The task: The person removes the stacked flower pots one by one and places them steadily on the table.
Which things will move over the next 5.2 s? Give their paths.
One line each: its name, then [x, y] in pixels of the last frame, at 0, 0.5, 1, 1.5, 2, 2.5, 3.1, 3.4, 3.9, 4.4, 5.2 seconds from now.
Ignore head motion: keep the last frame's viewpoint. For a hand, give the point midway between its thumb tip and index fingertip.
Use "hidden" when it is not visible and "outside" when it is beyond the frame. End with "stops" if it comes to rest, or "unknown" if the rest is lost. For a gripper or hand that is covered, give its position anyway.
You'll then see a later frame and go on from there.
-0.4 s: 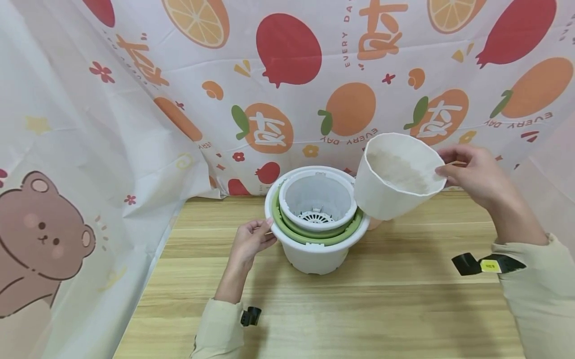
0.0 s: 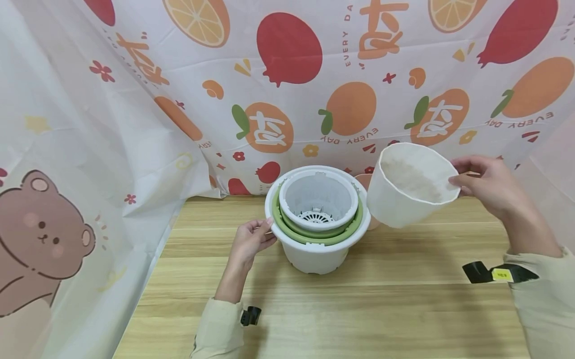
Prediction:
cream faceted flower pot: [411, 184] [420, 199] [414, 220] [402, 238] [392, 247] [389, 249] stops
right hand: [435, 172] [444, 188] [432, 210] [418, 226] [406, 238] [401, 239] [399, 239] [398, 239] [403, 235] [404, 224] [392, 211]

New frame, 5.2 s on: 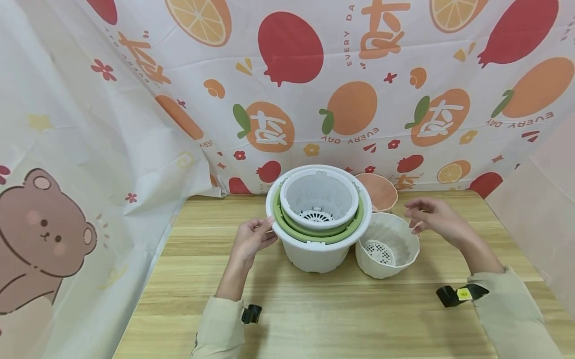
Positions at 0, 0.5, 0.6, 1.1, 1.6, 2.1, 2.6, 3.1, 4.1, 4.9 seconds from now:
right hand: [392, 210] [377, 204] [373, 203] [358, 201] [349, 198] [342, 195] [339, 195] [334, 199] [338, 202] [338, 202]

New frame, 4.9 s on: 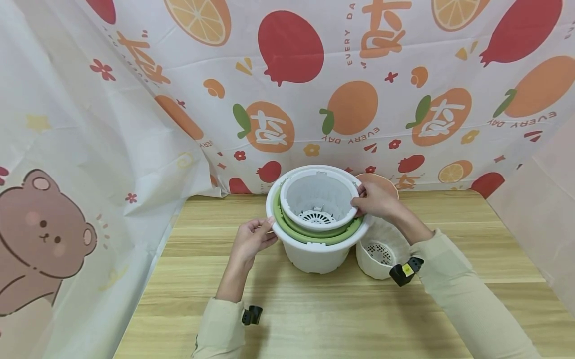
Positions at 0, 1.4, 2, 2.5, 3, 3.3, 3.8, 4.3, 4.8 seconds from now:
right hand: [339, 202] [338, 204] [340, 203] [340, 202] [340, 201] [340, 201] [341, 198] [341, 195] [341, 190]

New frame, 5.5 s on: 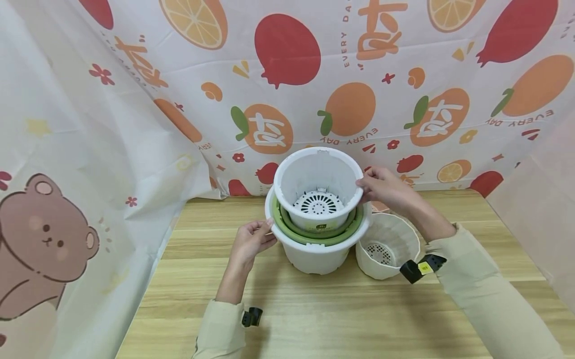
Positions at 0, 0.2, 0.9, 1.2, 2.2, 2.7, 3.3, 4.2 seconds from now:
small white flower pot with yellow label: [318, 189] [319, 188] [322, 182] [325, 179] [359, 162] [383, 161] [411, 159] hidden
right hand: [343, 184] [344, 182] [349, 175] [352, 171] [391, 152] [414, 152] [445, 154] unknown

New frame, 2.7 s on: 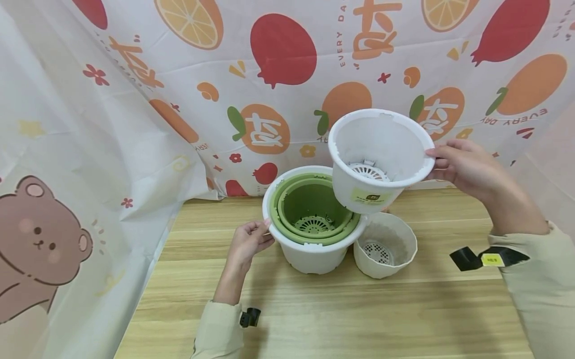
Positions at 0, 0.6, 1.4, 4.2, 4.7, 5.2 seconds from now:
small white flower pot with yellow label: [379, 161] [407, 158] hidden [435, 203] [433, 206] [431, 207]
right hand: [410, 151] [440, 153] unknown

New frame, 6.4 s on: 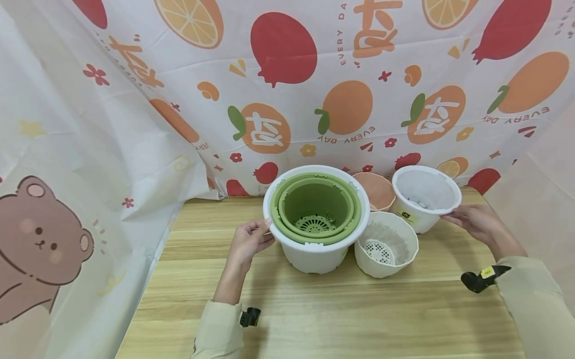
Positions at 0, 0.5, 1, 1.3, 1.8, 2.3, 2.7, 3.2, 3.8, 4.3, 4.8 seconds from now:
right hand: [436, 206] [432, 204] [435, 213] [432, 214] [430, 213] [426, 210] [424, 206] [414, 202] [407, 200] [402, 200] [398, 200]

